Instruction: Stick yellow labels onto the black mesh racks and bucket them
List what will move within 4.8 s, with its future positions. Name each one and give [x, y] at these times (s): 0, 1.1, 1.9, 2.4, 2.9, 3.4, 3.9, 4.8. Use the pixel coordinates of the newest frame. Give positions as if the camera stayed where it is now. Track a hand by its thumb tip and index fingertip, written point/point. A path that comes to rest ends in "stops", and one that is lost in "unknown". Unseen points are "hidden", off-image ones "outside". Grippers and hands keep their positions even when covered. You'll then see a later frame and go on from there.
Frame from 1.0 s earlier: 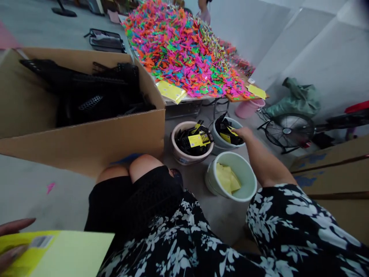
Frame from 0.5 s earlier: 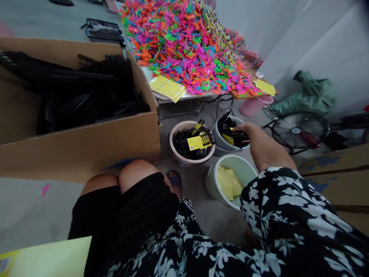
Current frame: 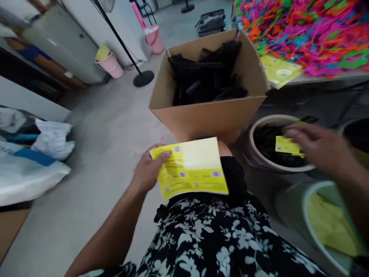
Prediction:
yellow label backing sheet: [189, 168] [198, 177] [204, 186] [182, 163] [123, 226] [168, 228] [174, 228] [170, 236]
yellow sticker label: hidden [197, 157] [201, 160] [210, 149] [219, 199] [210, 197] [211, 190] [210, 193]
left hand: [172, 152]/[168, 152] [178, 167]/[190, 163] [188, 174]/[199, 165] [159, 161]/[163, 158] [149, 165]/[155, 172] [200, 189]/[193, 194] [200, 186]/[193, 190] [202, 204]/[204, 178]

